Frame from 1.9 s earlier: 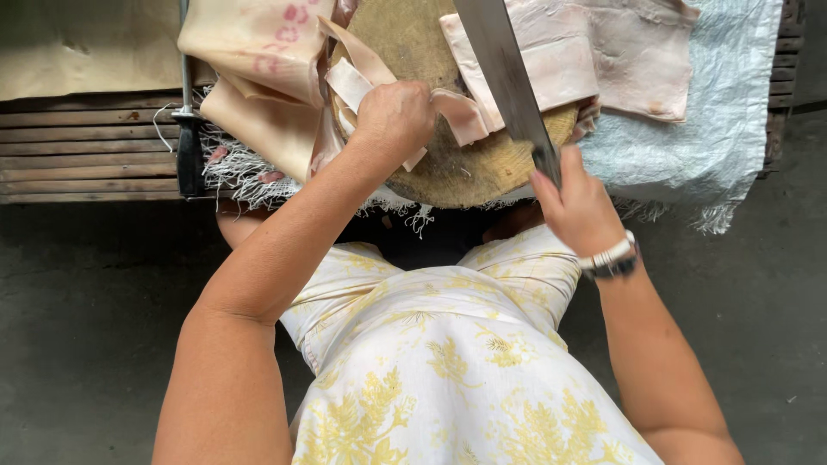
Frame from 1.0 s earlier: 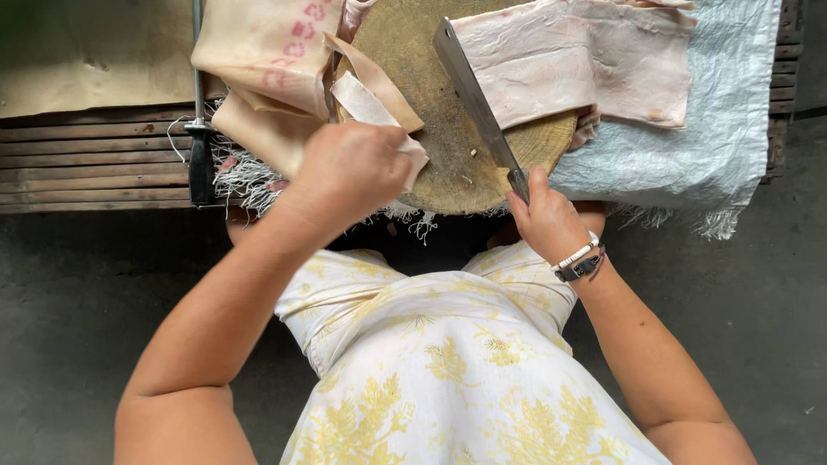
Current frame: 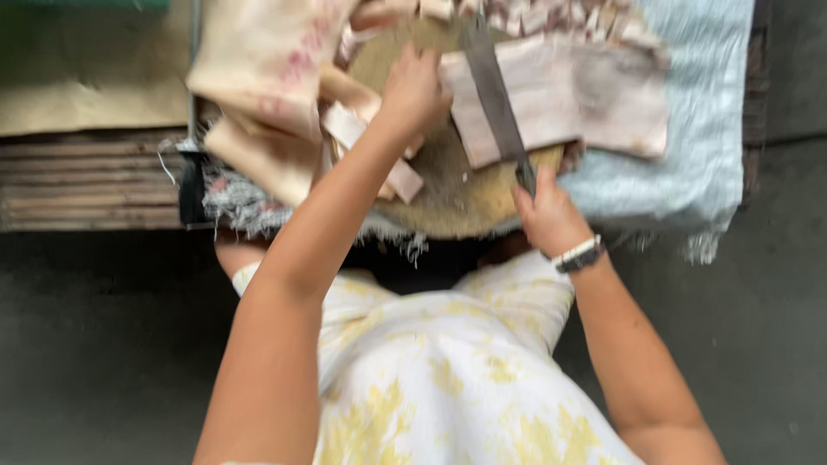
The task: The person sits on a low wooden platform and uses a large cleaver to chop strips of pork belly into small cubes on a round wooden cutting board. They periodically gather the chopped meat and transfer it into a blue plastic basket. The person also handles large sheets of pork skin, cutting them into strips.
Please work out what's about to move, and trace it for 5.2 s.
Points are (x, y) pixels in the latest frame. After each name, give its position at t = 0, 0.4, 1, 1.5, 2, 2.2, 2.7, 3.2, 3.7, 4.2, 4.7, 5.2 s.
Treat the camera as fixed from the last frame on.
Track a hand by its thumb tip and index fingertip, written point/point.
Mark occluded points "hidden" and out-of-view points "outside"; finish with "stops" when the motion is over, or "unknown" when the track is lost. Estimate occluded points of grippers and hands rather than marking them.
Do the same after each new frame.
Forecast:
large steel cleaver: (498, 101) (491, 78) (529, 168) (518, 142) (503, 106) (532, 175) (479, 100) (519, 186) (741, 90) (516, 89) (517, 60) (494, 125)
strip of pork skin: hidden (478, 130) (472, 118) (481, 126) (472, 124) (474, 122) (462, 159) (383, 71) (383, 44) stops
strip of pork skin: hidden hidden hidden hidden hidden hidden hidden hidden hidden hidden (513, 113) (459, 108)
left hand: (439, 92)/(435, 59) (482, 96)/(477, 91) (465, 93)/(451, 83) (481, 114)/(480, 116) (467, 118)/(449, 108) (460, 110)/(456, 103) (468, 156)/(447, 162) (361, 76)/(369, 58) (310, 72)/outside (448, 77)/(443, 35) (506, 97)/(504, 90) (441, 85)/(435, 68)
right hand: (516, 183)/(538, 170) (509, 166)/(533, 156) (557, 252)/(578, 241) (541, 230)/(564, 224) (538, 199)/(559, 189) (560, 261)/(580, 247) (509, 188)/(533, 171) (554, 266)/(577, 259) (649, 170)/(664, 173) (527, 177)/(556, 160) (518, 143)/(542, 142) (511, 217)/(532, 214)

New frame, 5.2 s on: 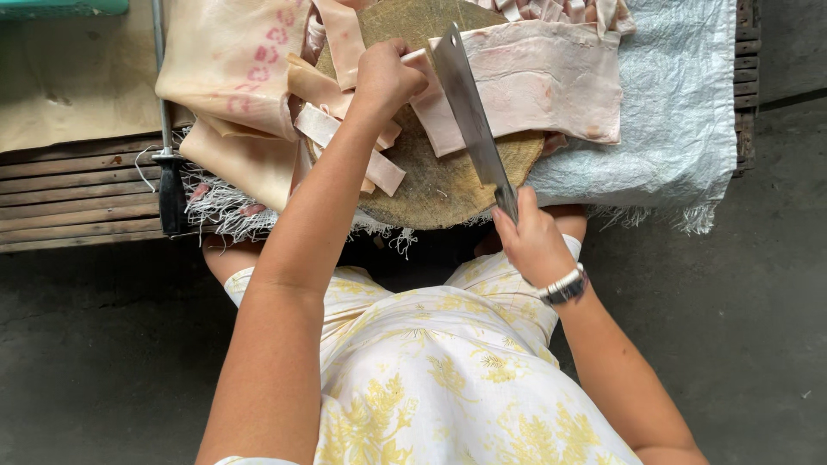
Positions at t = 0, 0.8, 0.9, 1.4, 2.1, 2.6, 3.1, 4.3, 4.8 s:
large steel cleaver: (472, 119) (443, 63) (464, 81) (498, 172) (454, 91) (632, 47) (503, 91) (479, 143) (454, 69)
rectangular slab of pale pork skin: (527, 80) (535, 81) (535, 81) (535, 81) (535, 81) (535, 81) (535, 81) (511, 77) (525, 92)
strip of pork skin: (432, 103) (441, 142) (438, 140) (428, 127) (398, 176) (347, 122) stops
strip of pork skin: hidden hidden hidden hidden hidden hidden (474, 105) (429, 101) (441, 131)
left hand: (418, 81)/(411, 65) (431, 148)/(431, 135) (424, 130)/(424, 118) (427, 127)/(426, 121) (395, 169)/(388, 139) (346, 90)/(349, 53) (466, 72)/(462, 56) (424, 78)/(418, 61) (441, 121)/(441, 116)
right hand: (495, 211)/(517, 206) (477, 146)/(499, 140) (493, 166)/(517, 152) (531, 263)/(553, 256) (491, 176)/(507, 163) (567, 141)/(581, 126) (522, 188)/(547, 179) (502, 238)/(528, 233) (477, 158)/(499, 156)

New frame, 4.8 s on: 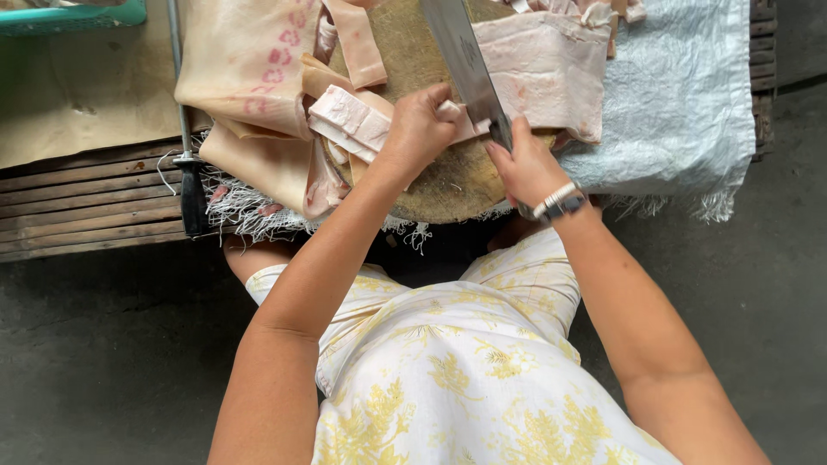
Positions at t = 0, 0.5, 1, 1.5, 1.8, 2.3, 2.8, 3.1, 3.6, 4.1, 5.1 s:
large steel cleaver: (467, 62) (493, 126) (477, 107) (470, 107) (538, 63) (502, 73) (508, 81) (495, 51) (525, 137) (494, 52) (506, 74)
strip of pork skin: (459, 121) (462, 131) (436, 134) (456, 174) (362, 146) (372, 127) stops
strip of pork skin: hidden hidden hidden hidden hidden hidden (486, 113) (482, 100) (482, 102) (493, 122) (494, 140)
left hand: (454, 115)/(454, 110) (461, 142)/(469, 129) (420, 125)/(416, 119) (439, 165)/(430, 162) (336, 110)/(338, 64) (400, 55)/(402, 10) (490, 81)/(489, 70) (478, 81)/(479, 71) (478, 81)/(483, 67) (479, 130)/(481, 122) (482, 159)/(484, 149)
right hand: (491, 150)/(513, 147) (518, 219)/(541, 208) (517, 197)/(539, 189) (508, 198)/(529, 182) (537, 156)/(558, 149) (517, 164)/(544, 148) (522, 170)/(549, 159) (512, 132)/(536, 117) (545, 231)/(569, 220) (525, 132)/(549, 124) (536, 162)/(559, 151)

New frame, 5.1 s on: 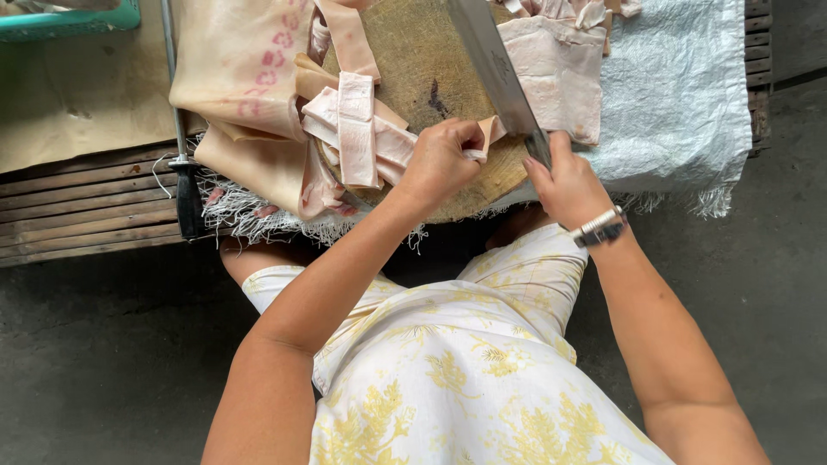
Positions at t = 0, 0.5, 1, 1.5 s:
large steel cleaver: (496, 71) (521, 142) (471, 80) (615, 62)
strip of pork skin: (486, 137) (482, 147) (458, 175) (358, 103)
left hand: (474, 156)/(475, 146) (473, 161)/(474, 155) (447, 182)/(443, 167) (465, 82)/(449, 77)
right hand: (528, 159)/(551, 147) (556, 230)/(579, 214) (509, 166)/(530, 150) (588, 171)/(604, 172)

